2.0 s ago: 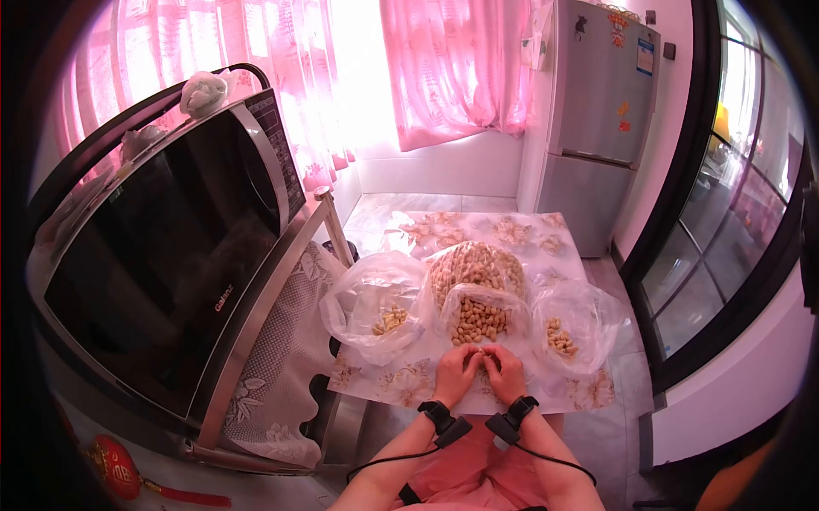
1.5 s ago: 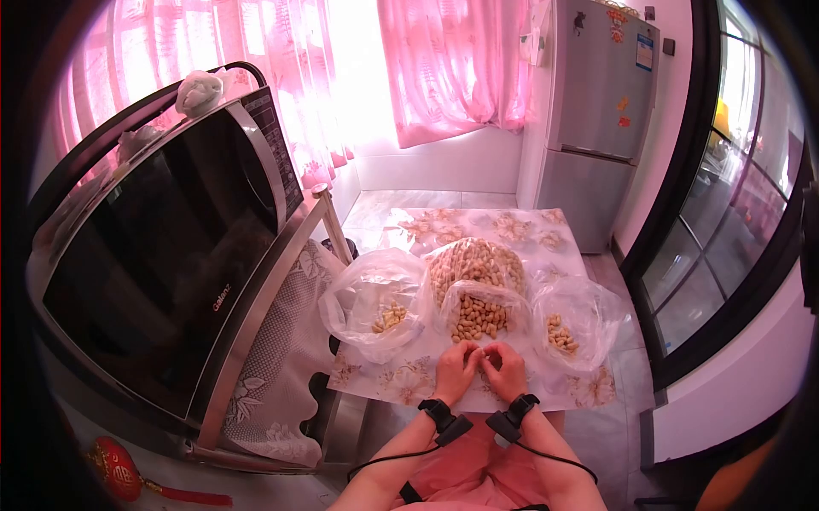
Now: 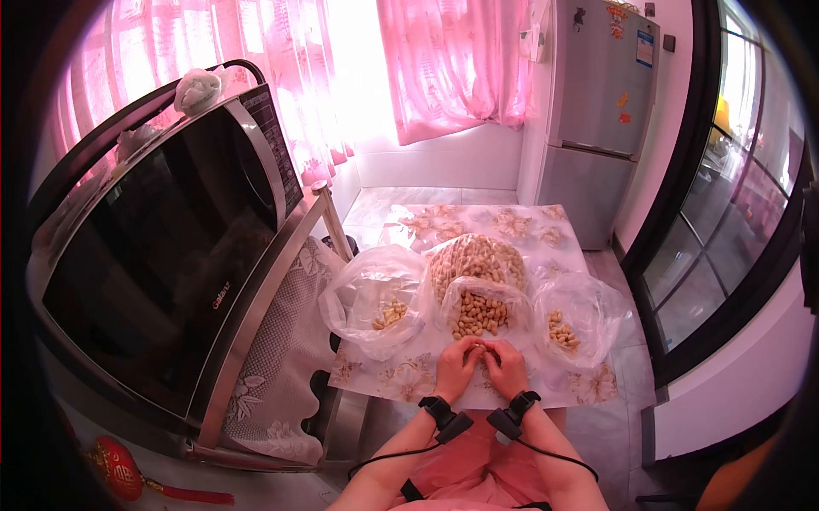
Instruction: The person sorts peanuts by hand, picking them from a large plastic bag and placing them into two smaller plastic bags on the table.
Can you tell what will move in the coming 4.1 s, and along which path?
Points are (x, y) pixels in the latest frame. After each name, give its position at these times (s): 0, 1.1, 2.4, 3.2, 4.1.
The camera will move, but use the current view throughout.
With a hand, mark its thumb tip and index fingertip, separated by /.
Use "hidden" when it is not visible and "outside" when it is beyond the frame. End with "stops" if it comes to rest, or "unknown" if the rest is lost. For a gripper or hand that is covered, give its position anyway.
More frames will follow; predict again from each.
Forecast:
peanut: (482, 344) (483, 345) (482, 346) (537, 336) hidden
right hand: (486, 354)/(486, 345) (485, 356)/(486, 345) (485, 357)/(487, 349) (532, 337)/(542, 327) (488, 351)/(490, 336)

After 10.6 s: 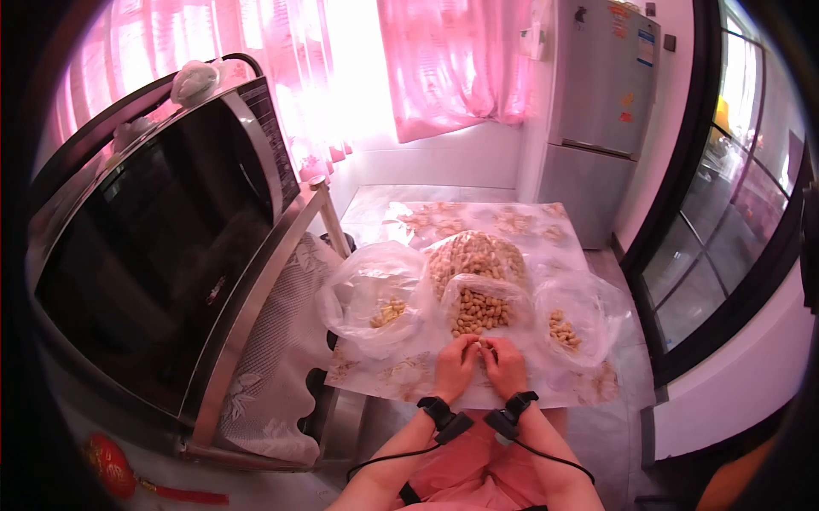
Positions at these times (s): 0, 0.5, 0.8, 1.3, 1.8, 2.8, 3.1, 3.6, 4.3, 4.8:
peanut: (480, 342) (516, 339) (560, 326) hidden hidden hidden hidden hidden hidden hidden
peanut: hidden hidden hidden (479, 330) (478, 342) (481, 347) stops
right hand: (483, 349)/(485, 343) (512, 343)/(521, 333) (562, 329)/(569, 321) (479, 342)/(477, 331) (481, 350)/(484, 343) stops

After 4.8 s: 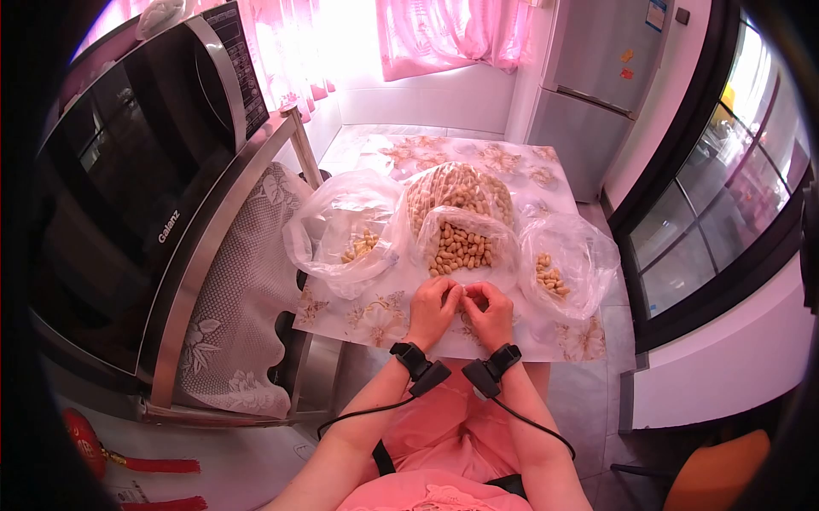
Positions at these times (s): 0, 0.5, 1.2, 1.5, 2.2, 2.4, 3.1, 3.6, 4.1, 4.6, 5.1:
peanut: (462, 290) (464, 288) (449, 278) (356, 230) hidden hidden hidden hidden hidden hidden hidden
left hand: (458, 287)/(454, 290) (457, 288)/(454, 284) (447, 277)/(440, 275) (362, 233)/(353, 230) (447, 286)/(456, 272) (448, 280)/(451, 266) (458, 295)/(456, 286) stops

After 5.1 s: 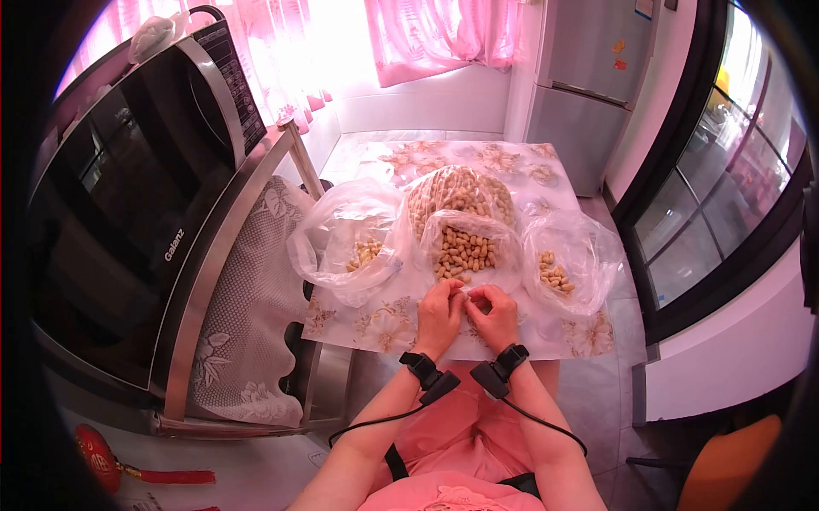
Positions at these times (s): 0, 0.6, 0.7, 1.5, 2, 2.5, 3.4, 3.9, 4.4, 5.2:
peanut: (465, 290) (465, 291) (465, 292) (463, 292) (396, 242) hidden hidden hidden hidden hidden
peanut: hidden hidden hidden hidden (425, 303) (424, 301) (467, 292) stops
left hand: (460, 294)/(457, 285) (459, 295)/(459, 289) (460, 295)/(458, 291) (457, 293)/(455, 289) (396, 246)/(388, 238) (425, 306)/(423, 297) (462, 290)/(463, 294) (459, 293)/(462, 287) stops

